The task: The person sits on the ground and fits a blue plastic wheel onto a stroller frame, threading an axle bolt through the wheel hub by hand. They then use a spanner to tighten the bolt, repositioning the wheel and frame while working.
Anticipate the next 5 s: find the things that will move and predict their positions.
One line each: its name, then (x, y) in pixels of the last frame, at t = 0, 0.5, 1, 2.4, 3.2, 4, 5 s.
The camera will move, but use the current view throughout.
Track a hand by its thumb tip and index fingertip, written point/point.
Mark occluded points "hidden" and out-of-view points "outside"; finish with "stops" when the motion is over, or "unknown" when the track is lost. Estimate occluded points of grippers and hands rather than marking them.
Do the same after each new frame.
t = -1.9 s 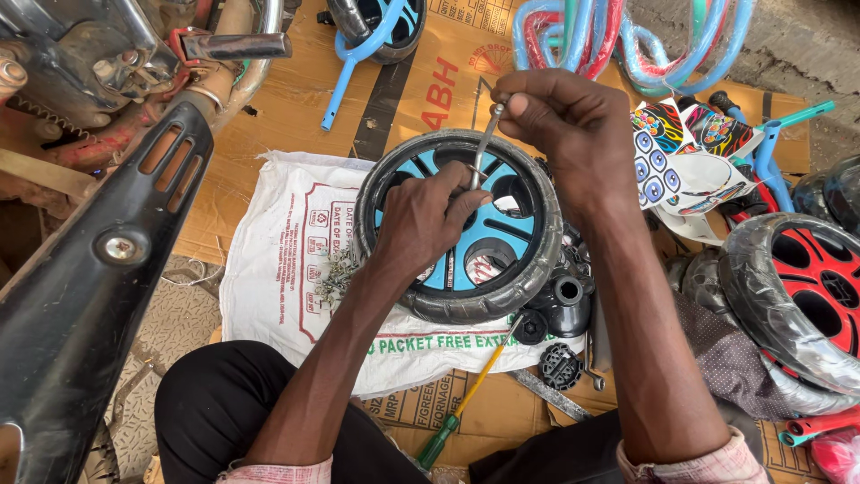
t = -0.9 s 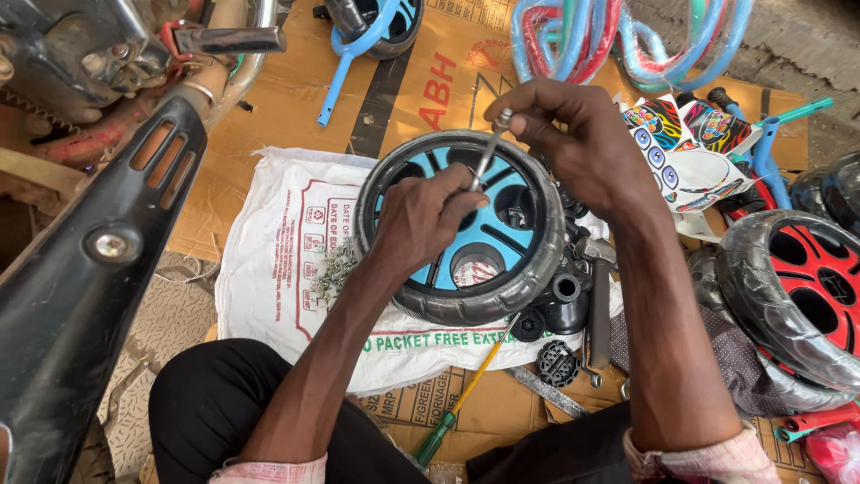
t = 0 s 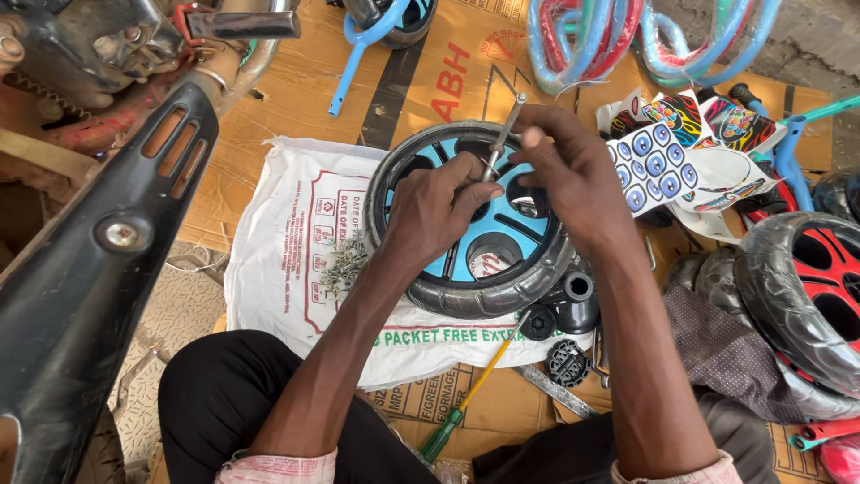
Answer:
blue and black wheel with bent metal axle: (470, 219) (469, 214) (468, 212) (455, 210) (462, 210) (471, 215) (468, 214)
small metal nut: (495, 154) (481, 174) (474, 193) (462, 197) (465, 199) hidden hidden
left hand: (499, 188)/(475, 187) (475, 188)/(464, 156) (428, 171)/(395, 159) (415, 171)/(382, 151) (420, 171)/(393, 157) (428, 177)/(397, 158) (428, 174)/(404, 154)
right hand: (520, 140)/(509, 131) (479, 182)/(477, 173) (480, 199)/(473, 189) (466, 211)/(477, 202) (462, 207)/(467, 193) (464, 216)/(488, 195) (506, 214)/(490, 203)

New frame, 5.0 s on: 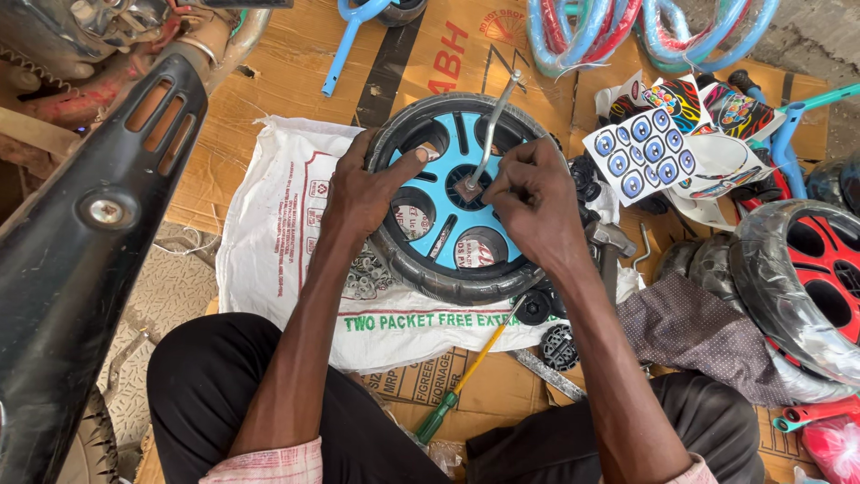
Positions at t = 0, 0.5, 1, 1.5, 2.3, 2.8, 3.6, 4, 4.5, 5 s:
blue and black wheel with bent metal axle: (465, 198) (462, 198) (463, 198) (469, 202) (476, 191) (460, 186) (468, 207) (544, 215) (561, 223) (551, 225)
left hand: (425, 156)/(400, 135) (422, 158)/(399, 137) (425, 157)/(401, 136) (390, 137)/(391, 142) (378, 176)/(412, 174) (394, 179)/(418, 175) (453, 200)/(452, 185) (571, 297)/(568, 250) (579, 301)/(580, 264) (574, 285)/(576, 249)
right hand: (503, 197)/(488, 186) (498, 198)/(485, 186) (498, 203)/(486, 185) (469, 202)/(479, 191) (503, 203)/(501, 185) (483, 203)/(495, 193) (497, 230)/(501, 216) (540, 266)/(545, 244) (550, 264)/(553, 252) (569, 263)/(555, 246)

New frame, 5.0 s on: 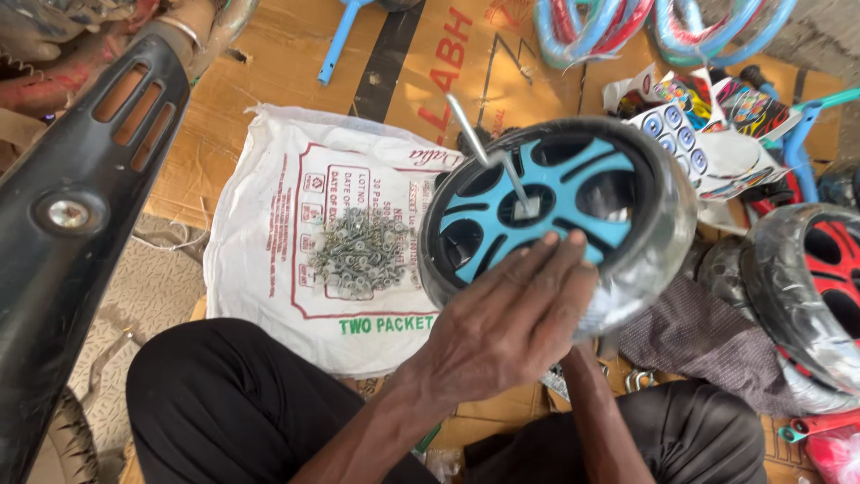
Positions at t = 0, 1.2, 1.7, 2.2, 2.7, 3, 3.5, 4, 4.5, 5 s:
blue and black wheel with bent metal axle: (556, 226) (470, 206) (462, 197) (461, 197) (465, 200) (453, 195) (459, 189) (412, 141) (429, 166) (420, 159)
silver ring spanner: hidden hidden hidden hidden hidden hidden hidden (587, 324) (601, 320) (619, 316)
dark-handled hammer: (626, 288) (626, 288) (626, 288) (626, 288) (626, 288) (626, 288) (626, 288) (647, 279) (666, 301) (666, 301)
left hand: (583, 294)/(588, 258) (408, 184)/(385, 139) (397, 179)/(379, 138) (396, 181)/(381, 141) (401, 182)/(388, 138) (389, 176)/(394, 170) (379, 172)/(395, 161) (377, 161)/(344, 117) (421, 179)/(390, 138) (396, 173)/(365, 140)
right hand: (572, 263)/(558, 245) (536, 174)/(523, 152) (520, 200)/(503, 167) (518, 206)/(488, 186) (468, 188)/(480, 181) (460, 184)/(474, 171) (548, 207)/(561, 183) (640, 306)/(645, 294) (572, 322)/(602, 304) (594, 354)/(589, 330)

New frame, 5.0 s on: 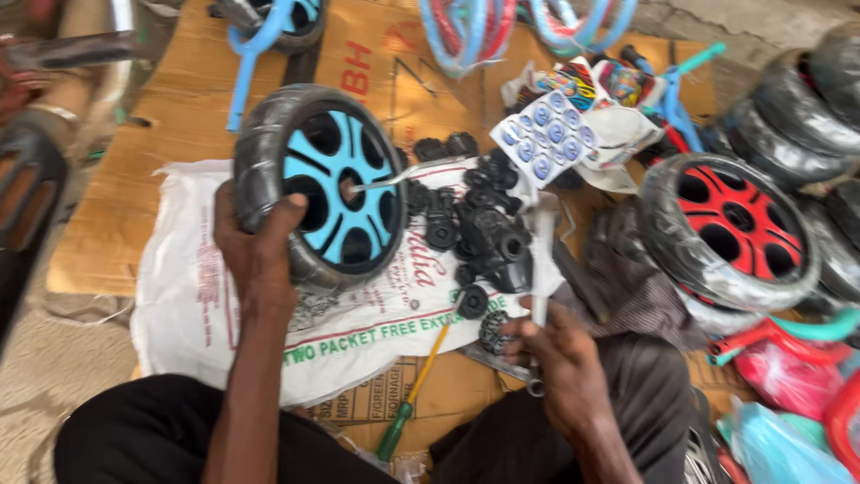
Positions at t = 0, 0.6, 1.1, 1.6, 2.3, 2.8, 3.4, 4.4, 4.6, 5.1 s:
blue and black wheel with bent metal axle: (320, 186) (327, 183) (338, 188) (364, 191) (360, 193) (337, 182) (360, 157) (397, 159) (390, 153) (351, 177)
silver ring spanner: (542, 289) (516, 254) (488, 247) (455, 229) (455, 209) (436, 188) hidden hidden (442, 228) (445, 213)
left hand: (297, 203)/(265, 178) (298, 200)/(270, 171) (303, 205)/(284, 176) (318, 213)/(303, 168) (316, 214)/(301, 176) (282, 207)/(268, 166) (376, 229)/(321, 183) (418, 260)/(384, 176) (381, 235)/(340, 152) (299, 220)/(329, 174)
right hand: (525, 329)/(520, 308) (521, 270)/(503, 270) (500, 260)/(482, 262) (460, 233)/(457, 236) (468, 210)/(477, 202) (458, 185)/(457, 188) (392, 263)/(385, 292) (431, 264)/(430, 296) (449, 257)/(446, 290) (454, 220)/(460, 230)

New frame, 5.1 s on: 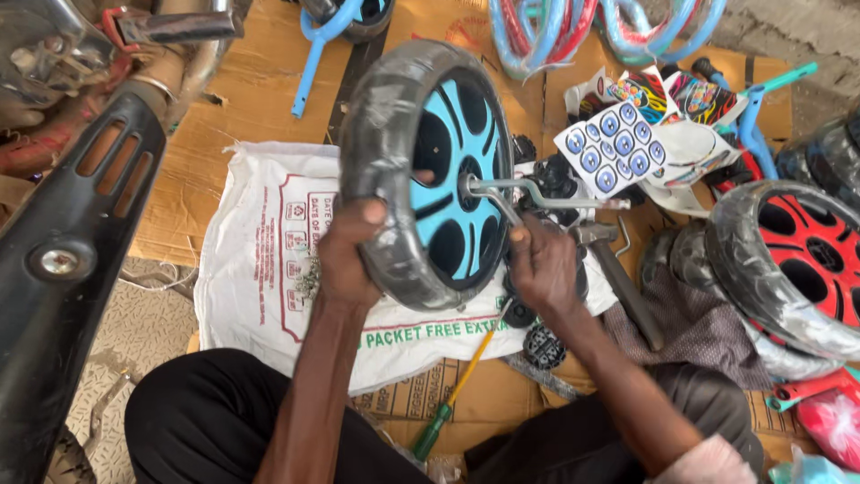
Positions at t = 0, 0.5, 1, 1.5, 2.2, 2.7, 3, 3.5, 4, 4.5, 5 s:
blue and black wheel with bent metal axle: (426, 175) (470, 185) (411, 178) (365, 172) (395, 196) (394, 193) (394, 192) (400, 203) stops
silver ring spanner: (512, 219) (516, 236) (521, 256) (598, 278) (586, 303) stops
small metal nut: hidden hidden hidden hidden hidden (519, 182) (518, 183) (526, 192) (518, 196) (511, 190) (472, 204)
left hand: (373, 213)/(403, 169) (477, 259)/(470, 178) (390, 225)/(405, 184) (325, 187)/(346, 167) (343, 171)/(349, 169) (350, 165)/(355, 170) (376, 169)/(361, 171) (389, 164)/(374, 169) (387, 168)/(374, 170) (391, 160)/(372, 172) (394, 165)/(374, 168)
right hand: (515, 226)/(516, 236) (479, 284)/(468, 311) (523, 259)/(510, 292) (598, 293)/(611, 266) (514, 240)/(514, 236) (512, 195)/(517, 175) (504, 195)/(510, 181) (524, 211)/(523, 187) (514, 196)/(516, 182) (505, 196)/(512, 185) (464, 214)/(464, 191)

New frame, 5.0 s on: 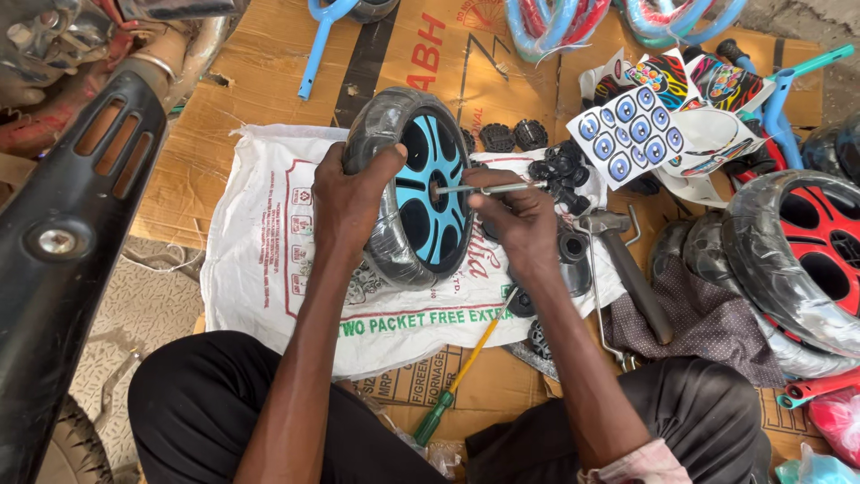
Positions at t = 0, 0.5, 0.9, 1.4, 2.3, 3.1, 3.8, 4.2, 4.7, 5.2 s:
silver ring spanner: (595, 293) (595, 293) (595, 293) (595, 293) (595, 293) (595, 293) (595, 293) (595, 293) (591, 262) (608, 249)
small metal nut: (480, 191) (477, 187) (445, 190) (446, 190) hidden hidden hidden hidden hidden hidden
right hand: (471, 201)/(471, 178) (478, 194)/(489, 187) (451, 198)/(451, 188) (449, 210)/(467, 204) (440, 191)/(446, 193) (436, 195)/(447, 196) (448, 182)/(450, 202) (447, 180)/(443, 199) (598, 254)/(599, 244) (611, 224)/(600, 221)

